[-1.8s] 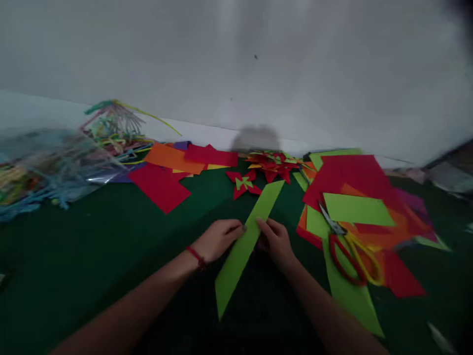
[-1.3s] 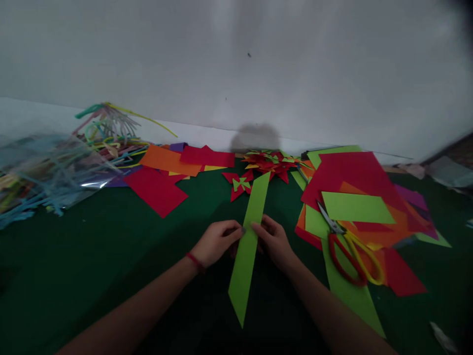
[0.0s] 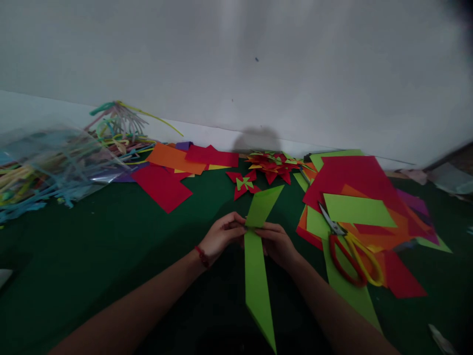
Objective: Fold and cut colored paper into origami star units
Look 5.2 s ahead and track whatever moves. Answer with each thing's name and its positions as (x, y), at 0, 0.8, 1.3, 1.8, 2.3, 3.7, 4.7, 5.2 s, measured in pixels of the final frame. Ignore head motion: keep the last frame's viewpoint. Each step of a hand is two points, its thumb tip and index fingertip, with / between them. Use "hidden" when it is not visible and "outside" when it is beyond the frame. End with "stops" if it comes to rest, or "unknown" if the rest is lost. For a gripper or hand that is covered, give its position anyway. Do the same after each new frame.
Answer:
green folded paper strip: (253, 235) (250, 234) (253, 237) (253, 231) (252, 232) (253, 205) (243, 207) (245, 208)
left hand: (249, 227)/(244, 225) (247, 226)/(245, 224) (250, 228)/(244, 226) (248, 224)/(244, 222) (253, 228)/(249, 224) (246, 222)/(245, 222) (243, 210)/(244, 209) (245, 214)/(244, 213)
right hand: (256, 231)/(248, 227) (257, 229)/(250, 224) (258, 228)/(247, 224) (259, 226)/(252, 221) (255, 229)/(251, 221) (260, 228)/(259, 223) (252, 225)/(251, 229) (249, 228)/(252, 231)

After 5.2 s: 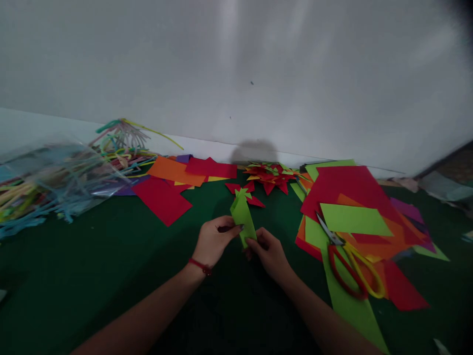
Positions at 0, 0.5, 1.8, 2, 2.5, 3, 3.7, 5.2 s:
green folded paper strip: (244, 219) (239, 223) (248, 220) (253, 227) (253, 230) (253, 230) (254, 233) (272, 212)
left hand: (244, 226)/(243, 225) (238, 215)/(240, 214) (230, 204)/(231, 188) (245, 224)/(250, 223) (246, 227)/(249, 228) (244, 221)/(246, 229) (246, 223)/(249, 231) (239, 211)/(237, 211)
right hand: (248, 239)/(251, 243) (247, 244)/(248, 245) (270, 216)/(275, 216) (266, 222)/(268, 221) (269, 223)/(269, 222) (268, 223)/(270, 225) (272, 219)/(275, 226) (296, 209)/(294, 209)

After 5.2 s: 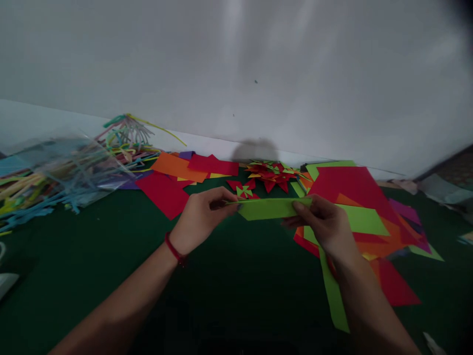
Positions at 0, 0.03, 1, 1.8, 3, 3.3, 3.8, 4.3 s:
green folded paper strip: (272, 208) (272, 208) (269, 208) (263, 221) (260, 221) (259, 220) (259, 220) (256, 233)
left hand: (241, 206)/(239, 206) (241, 205)/(238, 205) (232, 199)/(230, 202) (247, 218)/(250, 221) (238, 221)/(239, 226) (235, 216)/(235, 223) (245, 220)/(244, 231) (252, 225)/(248, 241)

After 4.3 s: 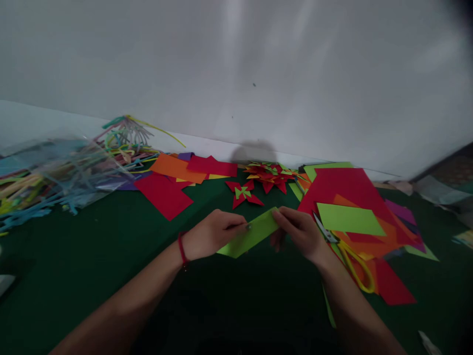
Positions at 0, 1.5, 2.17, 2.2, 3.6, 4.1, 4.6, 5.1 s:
green folded paper strip: (253, 233) (254, 225) (255, 236) (255, 237) (255, 207) (246, 204) (247, 227) (250, 230)
left hand: (250, 225)/(246, 241) (259, 239)/(262, 243) (253, 252)/(252, 253) (252, 252)/(252, 253) (245, 209)/(241, 198) (234, 199)/(226, 205) (234, 199)/(234, 204) (251, 221)/(245, 229)
right hand: (274, 213)/(273, 226) (260, 219)/(263, 244) (268, 223)/(264, 233) (268, 224)/(265, 233) (281, 203)/(278, 214) (263, 222)/(267, 210) (254, 234)/(257, 232) (257, 220)/(261, 212)

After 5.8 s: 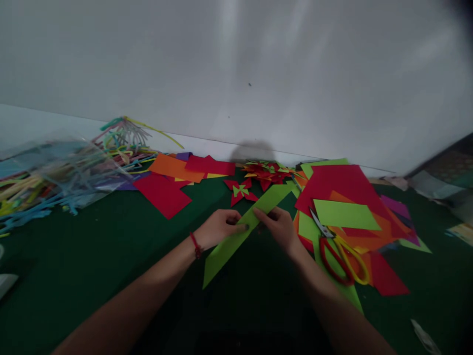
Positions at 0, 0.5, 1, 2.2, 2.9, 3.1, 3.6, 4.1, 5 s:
green folded paper strip: (248, 223) (247, 221) (248, 223) (245, 222) (238, 222) (239, 222) (241, 226) (241, 226) (239, 231)
left hand: (249, 226)/(243, 230) (241, 223)/(241, 229) (245, 224)/(246, 225) (260, 237)/(257, 264) (252, 245)/(243, 220) (250, 247)/(244, 221) (249, 253)/(244, 225) (249, 253)/(247, 227) (242, 250)/(242, 225)
right hand: (257, 210)/(254, 213) (264, 225)/(259, 205) (263, 224)/(258, 211) (271, 226)/(268, 223) (274, 212)/(276, 207) (275, 218)/(274, 214) (264, 225)/(262, 215) (258, 228)/(256, 218) (251, 249)/(236, 236)

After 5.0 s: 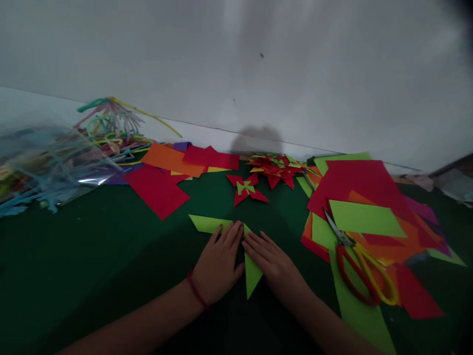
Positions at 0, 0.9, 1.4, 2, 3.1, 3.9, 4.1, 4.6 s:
green folded paper strip: (244, 237) (242, 236) (245, 238) (245, 239) (246, 242) (252, 213) (245, 219) (244, 229)
left hand: (247, 259)/(247, 229) (239, 249)/(246, 227) (244, 243)/(247, 226) (247, 249)/(247, 225) (253, 257)/(249, 221) (237, 222)/(240, 215) (239, 229)/(240, 224) (235, 229)/(238, 224)
right hand: (258, 259)/(240, 244) (253, 261)/(239, 248) (261, 270)/(242, 248) (256, 253)/(246, 234) (248, 236)/(249, 230) (261, 218)/(259, 208) (252, 226)/(250, 216) (253, 235)/(252, 229)

